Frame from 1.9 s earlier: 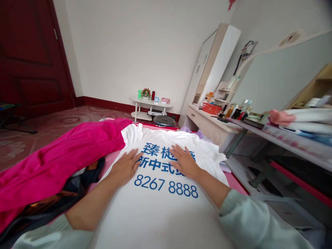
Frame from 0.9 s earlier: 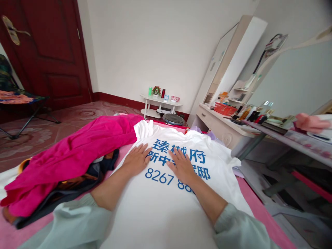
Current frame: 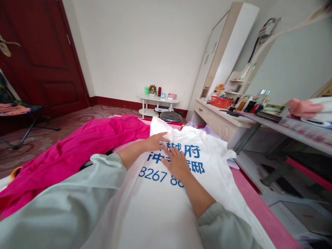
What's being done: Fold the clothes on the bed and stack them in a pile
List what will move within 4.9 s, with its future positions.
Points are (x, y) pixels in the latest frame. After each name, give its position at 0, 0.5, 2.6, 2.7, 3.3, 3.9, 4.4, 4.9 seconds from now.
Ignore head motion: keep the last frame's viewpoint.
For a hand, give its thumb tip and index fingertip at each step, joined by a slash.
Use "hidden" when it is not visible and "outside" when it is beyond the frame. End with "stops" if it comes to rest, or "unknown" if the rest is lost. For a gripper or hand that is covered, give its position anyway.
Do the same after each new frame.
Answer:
white T-shirt with blue print: (171, 177) (163, 181) (178, 168) (180, 169) (182, 170) (176, 168) (174, 169) (170, 171)
left hand: (163, 144)/(166, 136) (92, 220)/(93, 207) (168, 166)/(165, 154) unknown

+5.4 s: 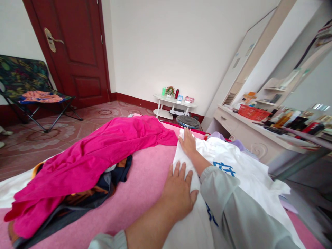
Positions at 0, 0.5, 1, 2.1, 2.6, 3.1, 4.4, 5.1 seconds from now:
white T-shirt with blue print: (200, 197) (215, 207) (215, 207) hidden (211, 207) (215, 227) (219, 239) (204, 205)
left hand: (200, 190)/(194, 171) (199, 190)/(193, 171) (199, 192)/(193, 172) (209, 208)/(205, 186) (210, 211)/(207, 188) (200, 198)/(197, 174) (212, 151)/(207, 148) (192, 161)/(197, 152)
right hand: (179, 136)/(184, 129) (191, 146)/(193, 140) (204, 183)/(201, 168) unknown

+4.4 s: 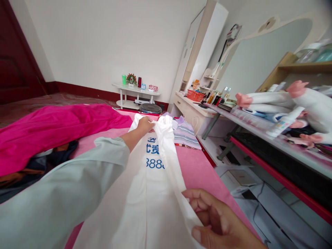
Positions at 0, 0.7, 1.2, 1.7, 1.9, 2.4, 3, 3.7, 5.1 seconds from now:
white T-shirt with blue print: (151, 173) (151, 162) (151, 160) (153, 159) (153, 159) (149, 176) (149, 176) (144, 185) (148, 164)
left hand: (155, 125)/(152, 123) (140, 135)/(145, 128) (146, 138)/(148, 139) (141, 136)/(143, 136) (145, 137)/(145, 133) (142, 136)/(137, 129) (113, 176)/(124, 170) (102, 203)/(113, 203) (135, 131)/(135, 127)
right hand: (193, 232)/(180, 198) (163, 138)/(162, 136) (152, 126)/(151, 123) (162, 121)/(159, 120) (158, 126)/(158, 123) (158, 149)/(158, 143) (183, 207)/(171, 192) (169, 217)/(155, 217) (139, 182)/(134, 174)

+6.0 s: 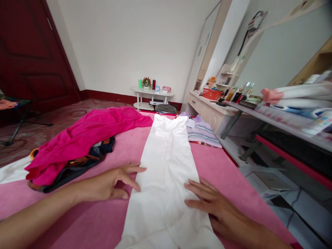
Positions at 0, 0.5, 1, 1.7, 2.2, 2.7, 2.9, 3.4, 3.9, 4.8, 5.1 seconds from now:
white T-shirt with blue print: (167, 169) (163, 184) (167, 156) (165, 152) (166, 148) (162, 167) (165, 170) (164, 165) (158, 168) (168, 164) (167, 165)
right hand: (203, 217)/(189, 206) outside (187, 130)/(185, 133) (181, 157)/(179, 152) (194, 166)/(190, 157) (188, 154)/(187, 158) (185, 132)/(185, 131) (179, 140)/(176, 133) (158, 156)/(153, 147) (188, 138)/(192, 136) (183, 141)/(183, 140)

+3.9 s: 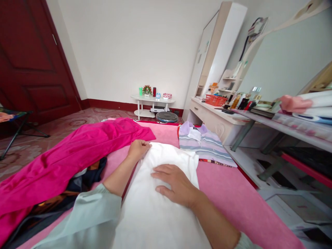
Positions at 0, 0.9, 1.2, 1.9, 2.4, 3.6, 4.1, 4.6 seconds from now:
white T-shirt with blue print: (160, 195) (173, 193) (172, 194) (168, 192) (171, 193) (160, 199) (151, 191) (156, 195)
left hand: (151, 143)/(149, 147) (182, 157)/(191, 150) (180, 154)/(188, 150) (176, 148)/(173, 152) (173, 143)/(173, 139) (139, 161)/(139, 159) (137, 161)/(137, 163) (136, 162)/(136, 163)
right hand: (159, 188)/(152, 175) (196, 158)/(201, 155) (190, 162)/(189, 161) (189, 164)/(186, 163) (197, 159)/(201, 150) (183, 163)/(177, 160) (148, 145)/(149, 143) (149, 149)/(149, 145)

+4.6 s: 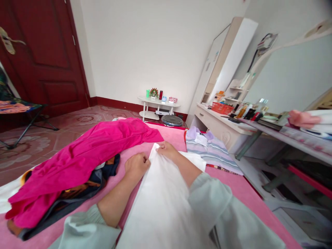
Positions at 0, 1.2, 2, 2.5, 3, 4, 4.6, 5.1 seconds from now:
white T-shirt with blue print: (165, 194) (170, 198) (167, 197) (185, 142) (182, 203) (172, 184) stops
left hand: (147, 160)/(146, 162) (153, 164)/(148, 161) (144, 212)/(139, 218) (196, 192)/(201, 184) (156, 205)/(158, 198) (150, 149)/(149, 150) (156, 139)/(154, 138) (156, 141)/(152, 139)
right hand: (159, 149)/(159, 145) (178, 169)/(177, 158) (157, 158)/(157, 155) (186, 134)/(184, 131) (213, 177)/(213, 174) (151, 235)/(143, 201) (152, 233)/(144, 199) (153, 230)/(144, 200)

